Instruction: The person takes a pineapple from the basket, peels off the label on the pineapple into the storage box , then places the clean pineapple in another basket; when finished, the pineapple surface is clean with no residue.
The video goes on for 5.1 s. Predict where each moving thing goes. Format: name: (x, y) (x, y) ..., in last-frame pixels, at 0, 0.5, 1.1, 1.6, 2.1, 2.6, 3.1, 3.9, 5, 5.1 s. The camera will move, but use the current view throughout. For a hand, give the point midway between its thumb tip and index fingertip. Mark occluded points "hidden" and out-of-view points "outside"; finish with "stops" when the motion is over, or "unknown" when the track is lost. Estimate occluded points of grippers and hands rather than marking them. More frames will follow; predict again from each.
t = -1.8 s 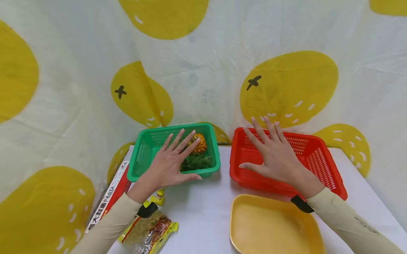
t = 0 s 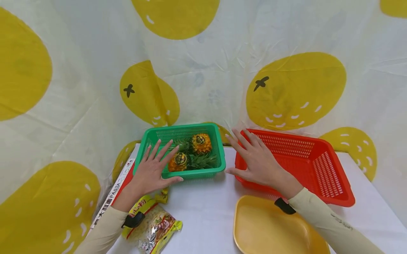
small pineapple: (183, 162) (183, 162) (183, 162) (183, 162) (182, 162) (182, 161) (182, 162) (181, 157) (178, 153) (178, 153)
round black and gold label: (181, 159) (181, 159) (181, 159) (181, 159) (181, 159) (181, 160) (181, 160) (180, 152) (181, 146) (180, 146)
left hand: (182, 163) (166, 163) (154, 160) (150, 162) stops
right hand: (231, 154) (220, 157) (203, 156) (194, 155) (191, 161) (189, 162) (189, 163) (188, 157) (186, 150) (187, 151)

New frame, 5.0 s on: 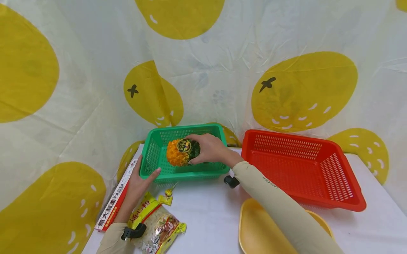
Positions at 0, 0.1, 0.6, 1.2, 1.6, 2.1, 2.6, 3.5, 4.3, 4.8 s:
small pineapple: (182, 152) (182, 153) (185, 158) (186, 175) (190, 191) (193, 200) (194, 206) stops
round black and gold label: (184, 146) (184, 146) (186, 151) (188, 168) (191, 183) (193, 193) (194, 199) (196, 201) stops
right hand: (190, 151) (191, 151) (193, 157) (195, 173) (198, 188) (200, 198) (202, 205) (204, 207) stops

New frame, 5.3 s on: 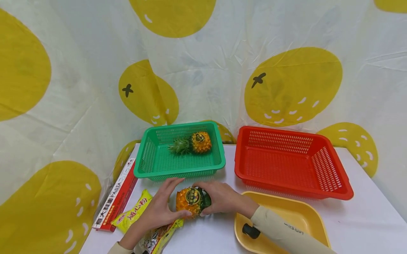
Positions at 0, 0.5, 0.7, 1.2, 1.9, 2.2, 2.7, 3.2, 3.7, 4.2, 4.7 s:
round black and gold label: (193, 196) (193, 196) (193, 197) (193, 197) (193, 196) (195, 194) (214, 194) (239, 202) (249, 211) (252, 221) (252, 221)
right hand: (200, 202) (201, 201) (202, 200) (199, 193) (200, 194) (203, 193) (222, 195) (249, 203) (261, 213) (264, 219) (261, 219)

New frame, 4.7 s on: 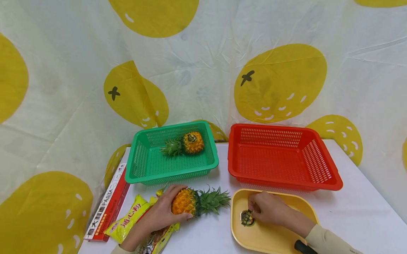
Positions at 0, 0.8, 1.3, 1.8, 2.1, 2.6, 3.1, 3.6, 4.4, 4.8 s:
left hand: (194, 200) (194, 200) (194, 201) (194, 200) (194, 200) (192, 198) (164, 174) (138, 162) stops
right hand: (257, 216) (234, 202) (209, 199) (195, 198) (192, 202) (193, 204) (194, 205) (194, 205) (193, 204) (191, 204)

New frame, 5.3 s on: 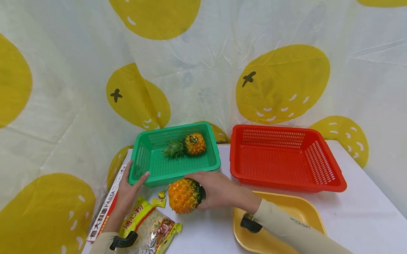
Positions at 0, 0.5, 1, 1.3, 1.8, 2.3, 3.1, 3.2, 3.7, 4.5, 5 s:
small pineapple: (188, 195) (206, 169) (230, 148) (243, 142) (257, 139) (256, 145) (253, 147) stops
right hand: (193, 195) (212, 170) (235, 151) (248, 144) (262, 140) (262, 145) (259, 147) (259, 146) (259, 145) (226, 137) (206, 138)

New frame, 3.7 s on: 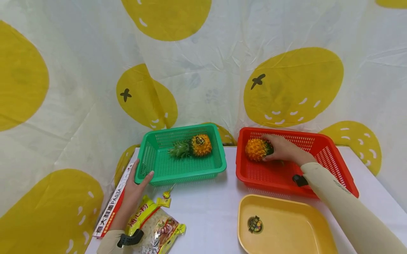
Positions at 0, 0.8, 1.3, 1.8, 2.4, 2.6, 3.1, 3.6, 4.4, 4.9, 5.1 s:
right hand: (266, 148) (233, 139) (213, 140) (205, 142) (203, 143) (202, 141) (200, 143) stops

